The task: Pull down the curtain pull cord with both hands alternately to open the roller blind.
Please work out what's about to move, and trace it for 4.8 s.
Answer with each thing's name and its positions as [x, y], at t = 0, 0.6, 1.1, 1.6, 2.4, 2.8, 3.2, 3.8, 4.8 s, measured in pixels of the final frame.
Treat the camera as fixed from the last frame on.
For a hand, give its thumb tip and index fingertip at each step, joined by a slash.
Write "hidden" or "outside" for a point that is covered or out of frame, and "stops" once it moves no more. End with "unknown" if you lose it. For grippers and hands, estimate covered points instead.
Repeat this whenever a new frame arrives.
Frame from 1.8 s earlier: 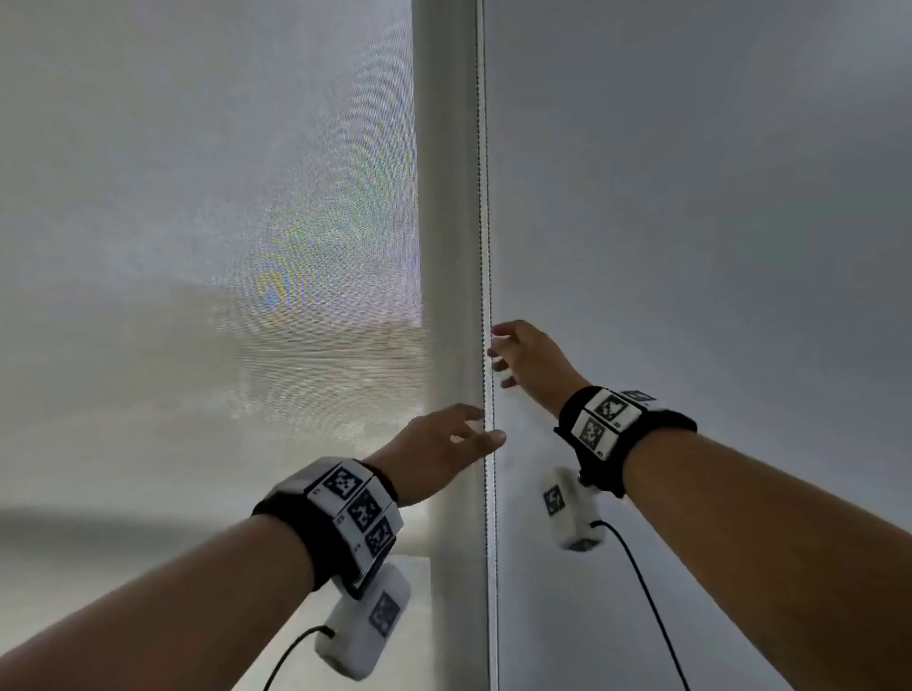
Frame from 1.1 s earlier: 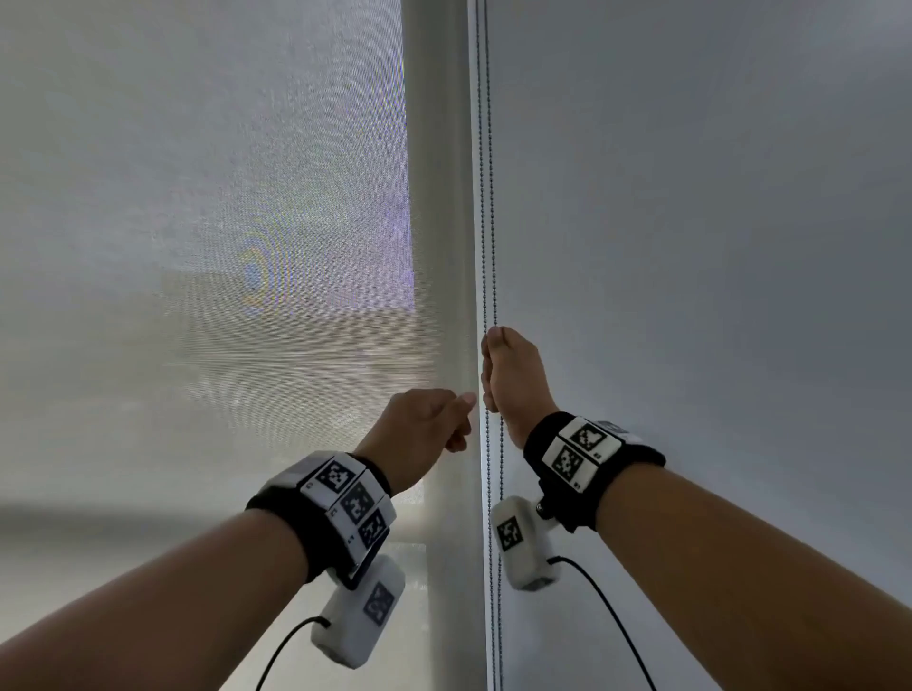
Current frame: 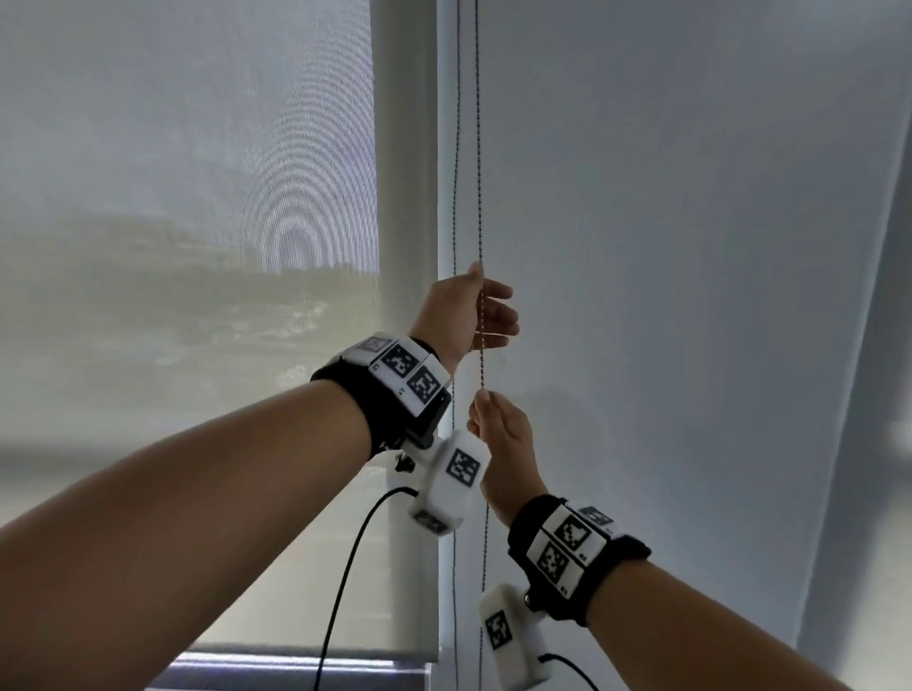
beaded metal pull cord: [482, 363] [483, 403] [473, 402] [474, 405] [490, 416] [479, 404] [476, 378] [483, 381] [489, 389]
grey roller blind: [218, 321] [236, 349] [228, 318] [235, 327] [248, 294] [239, 284] [231, 285] [218, 253] [238, 205]
left hand: [476, 266]/[512, 299] [479, 292]/[487, 331] [472, 425]/[473, 463] [458, 390]/[488, 410] [482, 322]/[511, 345] [477, 326]/[489, 357] [476, 362]/[486, 390] [470, 488]/[481, 487] [467, 285]/[514, 301]
right hand: [480, 394]/[487, 426] [484, 448]/[472, 463] [489, 273]/[454, 295] [477, 284]/[474, 323] [489, 429]/[487, 472] [501, 385]/[477, 393] [485, 212]/[459, 226] [483, 218]/[464, 250] [493, 392]/[498, 430]

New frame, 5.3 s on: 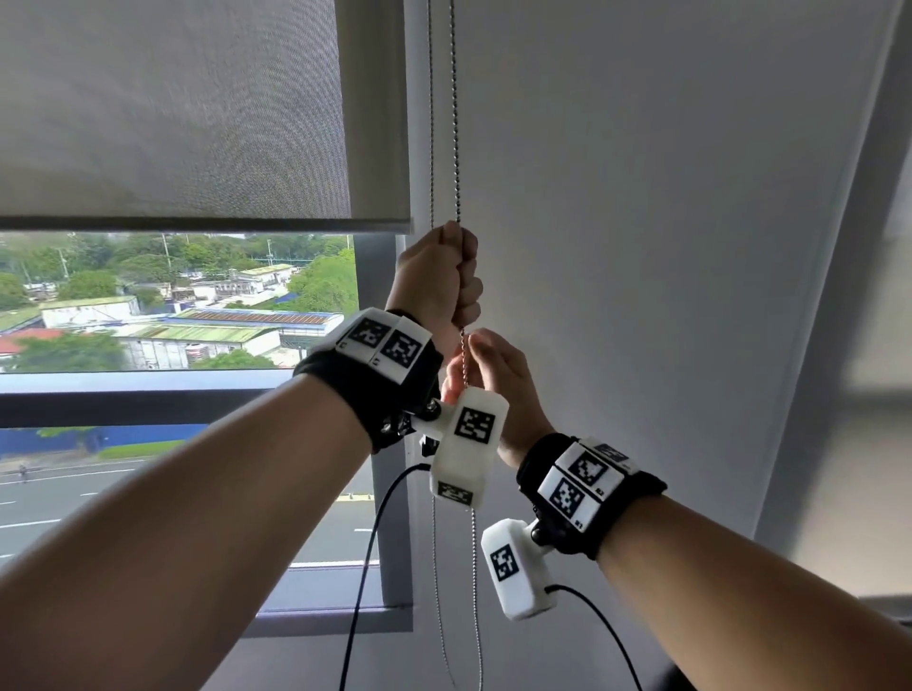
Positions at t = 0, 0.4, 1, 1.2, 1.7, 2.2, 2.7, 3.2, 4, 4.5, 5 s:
beaded metal pull cord: [463, 339] [455, 330] [456, 341] [468, 341] [478, 335] [473, 365] [469, 333] [478, 354] [482, 344] [470, 341] [465, 365]
grey roller blind: [204, 114] [195, 94] [181, 35] [179, 28] outside hidden hidden hidden hidden hidden hidden
left hand: [455, 270]/[471, 255] [454, 292]/[460, 296] [458, 415]/[478, 411] [477, 434]/[501, 428] [448, 329]/[481, 339] [468, 300]/[491, 315] [462, 360]/[481, 362] [474, 449]/[488, 429] [468, 241]/[508, 255] [464, 348]/[479, 349] [457, 433]/[474, 436]
right hand: [469, 332]/[458, 366] [483, 244]/[456, 251] [464, 187]/[433, 207] [467, 199]/[462, 226] [477, 284]/[477, 322] [475, 366]/[472, 401] [489, 253]/[462, 257] [480, 223]/[471, 245] [487, 363]/[489, 389] [485, 387]/[471, 404] [477, 219]/[452, 229]

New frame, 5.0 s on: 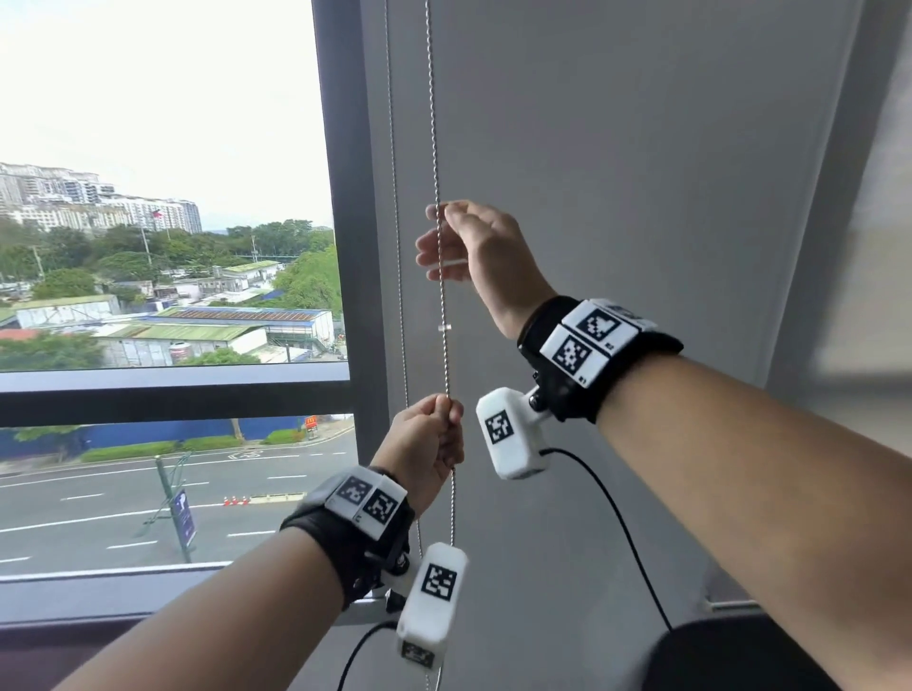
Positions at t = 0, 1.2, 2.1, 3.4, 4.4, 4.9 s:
beaded metal pull cord: [446, 356] [462, 345] [440, 343] [456, 347] [440, 288] [413, 275]
left hand: [439, 423]/[455, 425] [451, 233]/[489, 252] [432, 390]/[447, 389] [445, 242]/[467, 265] [441, 303]/[448, 309] [415, 291]/[438, 296]
right hand: [454, 212]/[430, 221] [471, 378]/[465, 395] [453, 209]/[426, 221] [459, 372]/[467, 410] [426, 179]/[398, 196] [408, 186]/[409, 191]

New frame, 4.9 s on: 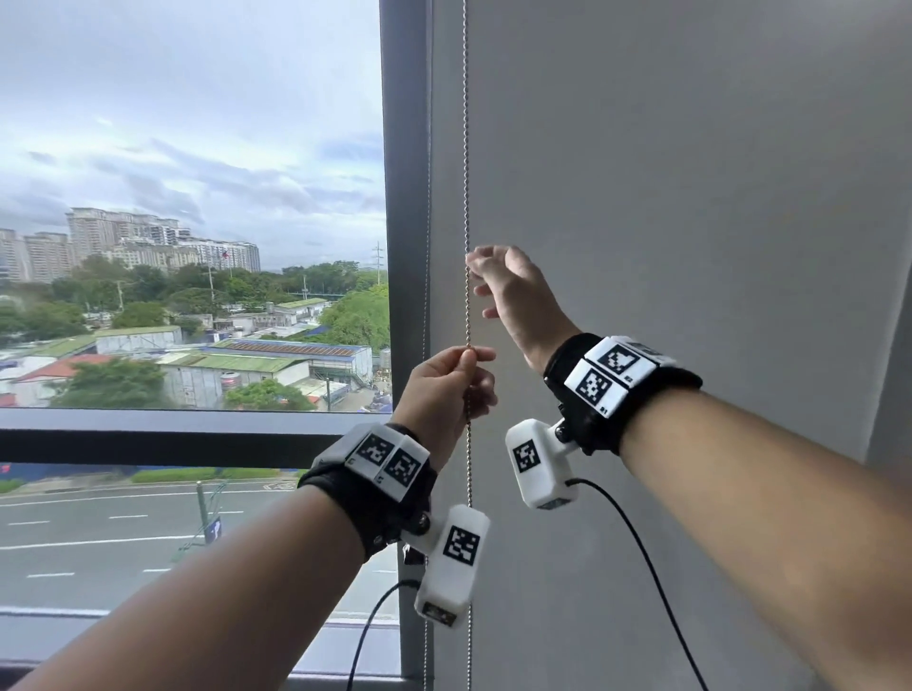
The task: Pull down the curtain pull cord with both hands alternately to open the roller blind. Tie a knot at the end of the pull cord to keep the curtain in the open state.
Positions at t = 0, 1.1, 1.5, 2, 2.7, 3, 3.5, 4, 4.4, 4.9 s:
beaded metal pull cord: [469, 339] [470, 330] [479, 328] [465, 323] [507, 301] [506, 289] [511, 274] [541, 273] [533, 279] [519, 283]
left hand: [470, 356]/[494, 362] [478, 371]/[482, 378] [465, 340]/[471, 343] [467, 329]/[482, 337] [509, 328]/[528, 345] [512, 327]/[524, 337] [505, 300]/[502, 301] [500, 294]/[513, 290] [502, 271]/[501, 287] [515, 286]/[538, 305]
right hand: [470, 252]/[467, 255] [472, 316]/[456, 325] [476, 338]/[458, 347] [492, 415]/[479, 436] [514, 268]/[527, 292] [505, 247]/[496, 280] [507, 253]/[503, 267] [521, 251]/[514, 264] [520, 256]/[512, 268] [504, 263]/[497, 274]

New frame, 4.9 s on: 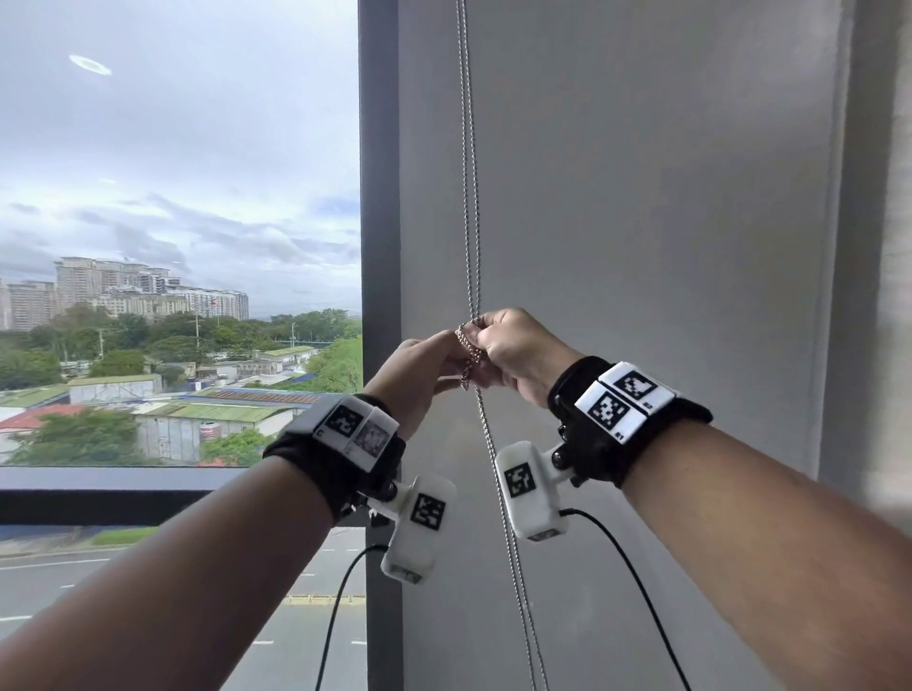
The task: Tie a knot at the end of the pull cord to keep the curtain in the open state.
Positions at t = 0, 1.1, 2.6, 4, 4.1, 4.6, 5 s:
beaded metal pull cord: [472, 349] [486, 353] [460, 359] [481, 369] [487, 369] [460, 334] [457, 325]
left hand: [467, 353]/[486, 370] [409, 460]/[389, 476] [456, 366]/[469, 379] [444, 471]/[448, 483] [442, 417]/[451, 428] [457, 271]/[470, 280] [471, 284]/[478, 290]
right hand: [461, 330]/[453, 340] [475, 368]/[495, 359] [453, 345]/[454, 337] [478, 337]/[482, 350] [480, 338]/[484, 351] [464, 338]/[461, 349] [470, 323]/[447, 340]

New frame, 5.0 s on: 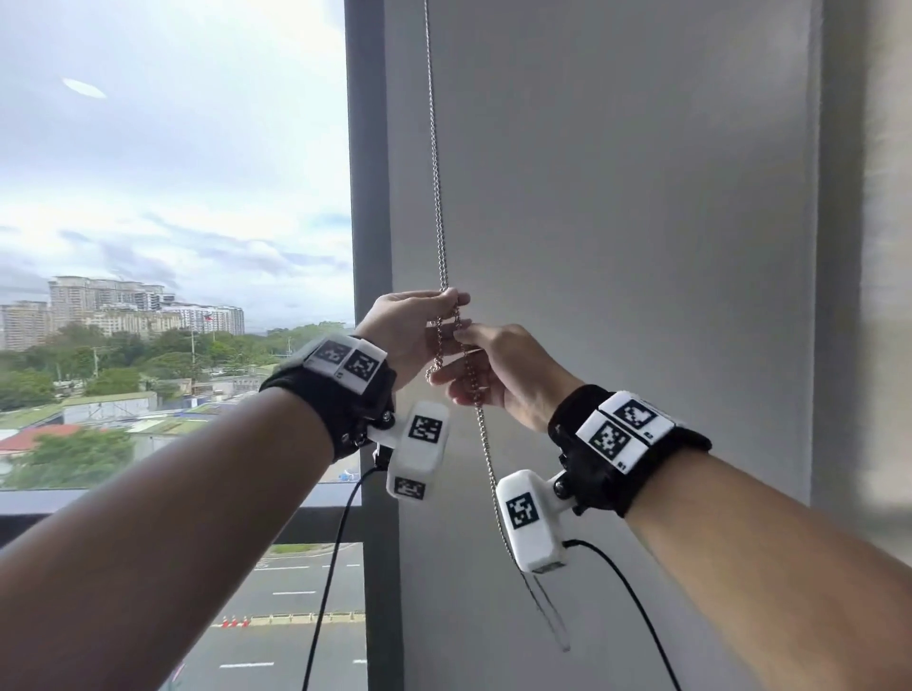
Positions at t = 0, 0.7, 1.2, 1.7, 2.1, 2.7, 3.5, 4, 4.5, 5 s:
beaded metal pull cord: [447, 339] [457, 340] [456, 341] [443, 344] [430, 345] [468, 359] [475, 372] [457, 395] [453, 414] [442, 414]
left hand: [460, 298]/[467, 304] [476, 347]/[443, 326] [467, 358]/[438, 333] [407, 350]/[398, 343] [423, 433]/[395, 454] [379, 374]/[369, 397] [389, 462]/[373, 494] [415, 444]/[417, 448] [454, 435]/[468, 445] [447, 445]/[457, 465]
right hand: [459, 336]/[437, 354] [468, 317]/[455, 316] [464, 321]/[441, 323] [459, 325]/[445, 352] [439, 327]/[432, 339] [471, 342]/[461, 351] [479, 346]/[474, 365] [463, 378]/[453, 387] [455, 395]/[440, 413] [441, 392]/[436, 411]

